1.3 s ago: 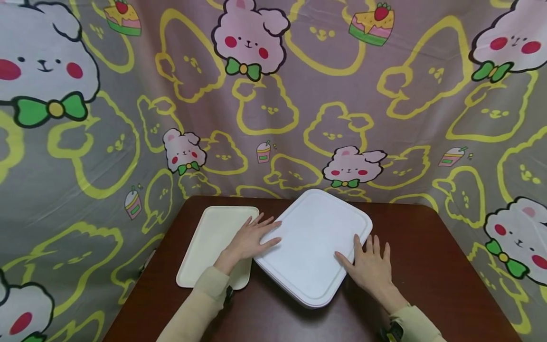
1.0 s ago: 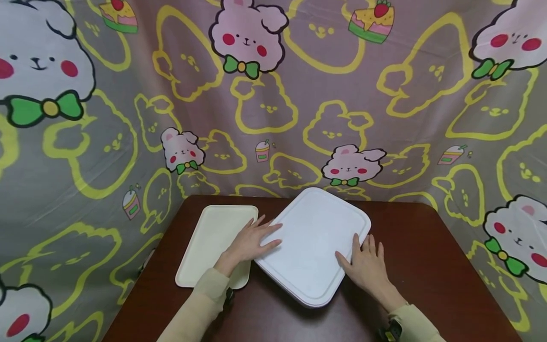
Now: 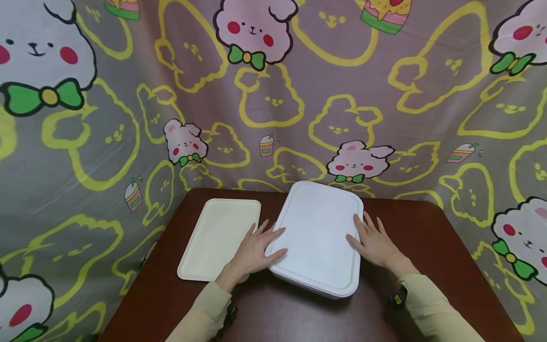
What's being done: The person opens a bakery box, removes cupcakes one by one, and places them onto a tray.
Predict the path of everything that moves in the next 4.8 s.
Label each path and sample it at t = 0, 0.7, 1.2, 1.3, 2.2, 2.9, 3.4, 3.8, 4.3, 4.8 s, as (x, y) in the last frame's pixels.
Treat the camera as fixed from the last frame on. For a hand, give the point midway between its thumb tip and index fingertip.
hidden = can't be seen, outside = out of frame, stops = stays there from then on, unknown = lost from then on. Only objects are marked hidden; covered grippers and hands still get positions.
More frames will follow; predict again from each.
white box lid: (317, 236) (318, 233) (318, 234) (318, 234) (322, 224) (336, 224) (359, 227) (374, 230) (389, 230) (405, 238)
left hand: (285, 240) (287, 248) (275, 226) (275, 222) (282, 215) (292, 212) (314, 211) (332, 212) (355, 224) (374, 236)
right hand: (349, 227) (346, 221) (357, 218) (360, 221) (359, 215) (378, 210) (400, 215) (418, 218) (424, 227) (440, 236)

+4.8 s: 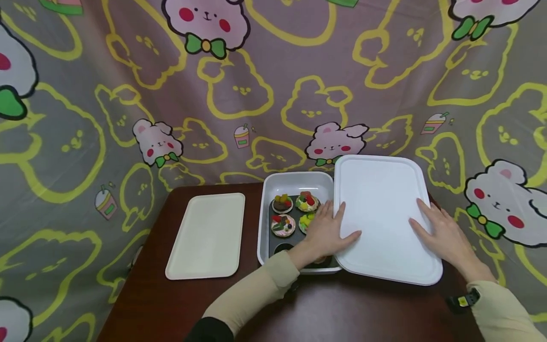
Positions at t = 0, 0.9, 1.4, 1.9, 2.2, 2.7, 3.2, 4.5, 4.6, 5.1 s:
white box lid: (383, 216) (394, 223) (393, 228) stops
left hand: (353, 217) (367, 231) (370, 232) (367, 246) (364, 244) (364, 223) (332, 207) (310, 205) (310, 205) (309, 201)
right hand: (417, 210) (426, 215) (423, 223) (418, 225) (418, 224) (396, 223) (356, 234) (332, 246) stops

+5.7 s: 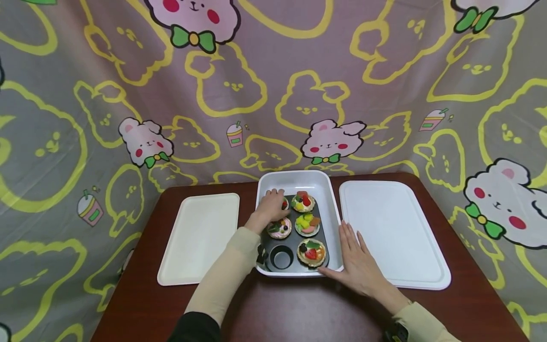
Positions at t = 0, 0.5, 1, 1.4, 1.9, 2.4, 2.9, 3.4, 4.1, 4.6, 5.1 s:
chocolate cupcake with fruit topping: (280, 203) (280, 203) (279, 201) (276, 198) (265, 191) (254, 185) (238, 191) (226, 197) stops
left hand: (286, 203) (281, 209) (281, 205) (280, 200) (269, 192) (257, 184) (240, 190) (227, 195) (228, 198) stops

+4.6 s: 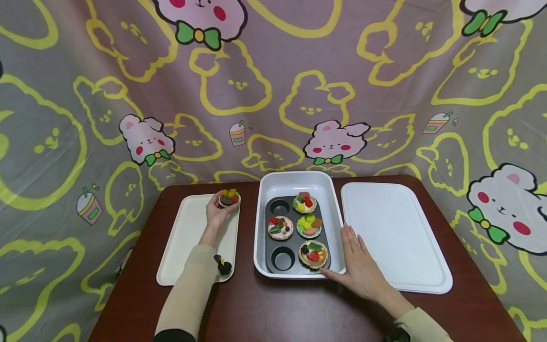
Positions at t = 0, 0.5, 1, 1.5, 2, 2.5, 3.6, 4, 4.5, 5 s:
pink frosted cupcake with berries: (280, 228) (280, 228) (280, 228) (280, 228) (280, 228) (281, 227) (281, 226) (279, 221) (269, 215) (246, 213)
left hand: (230, 197) (227, 200) (226, 197) (256, 207) (276, 224) (281, 223) (283, 228) (280, 224) (272, 215) (246, 212)

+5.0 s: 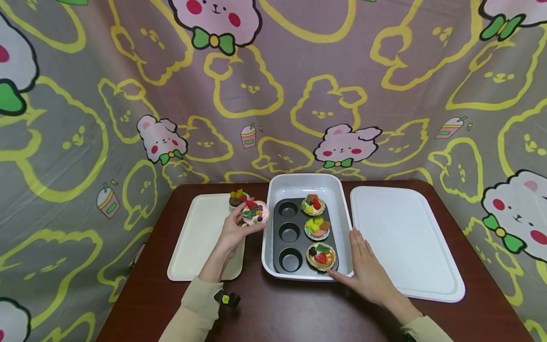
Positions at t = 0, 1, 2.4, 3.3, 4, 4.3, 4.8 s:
pink frosted cupcake with berries: (255, 213) (211, 206) (205, 200) stops
left hand: (255, 212) (212, 205) (205, 200) (204, 203) (198, 197) (208, 185) (250, 183)

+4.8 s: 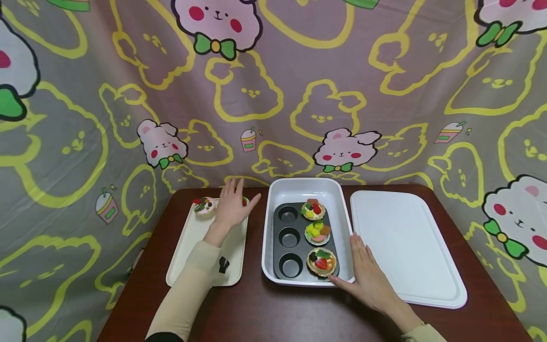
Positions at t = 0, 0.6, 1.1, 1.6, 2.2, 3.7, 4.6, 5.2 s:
yellow frosted cupcake with strawberries and biscuit: (313, 210) (313, 210) (313, 210) (312, 209) (313, 209) (310, 200) (293, 195) (256, 205)
left hand: (249, 187) (294, 195) (306, 199) (309, 205) (311, 211) (311, 202) (294, 193) (258, 202)

